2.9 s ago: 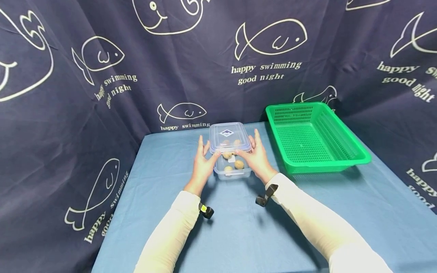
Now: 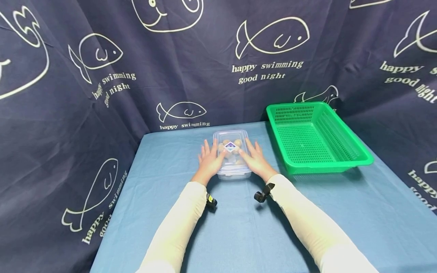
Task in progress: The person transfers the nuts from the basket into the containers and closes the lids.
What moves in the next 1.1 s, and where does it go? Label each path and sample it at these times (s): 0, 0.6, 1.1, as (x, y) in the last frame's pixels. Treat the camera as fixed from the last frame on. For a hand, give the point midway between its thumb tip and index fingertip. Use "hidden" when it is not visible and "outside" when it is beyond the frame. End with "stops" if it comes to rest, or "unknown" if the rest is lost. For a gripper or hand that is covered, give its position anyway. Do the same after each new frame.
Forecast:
left hand: (224, 143) (205, 145) (205, 139)
right hand: (249, 144) (264, 140) (262, 134)

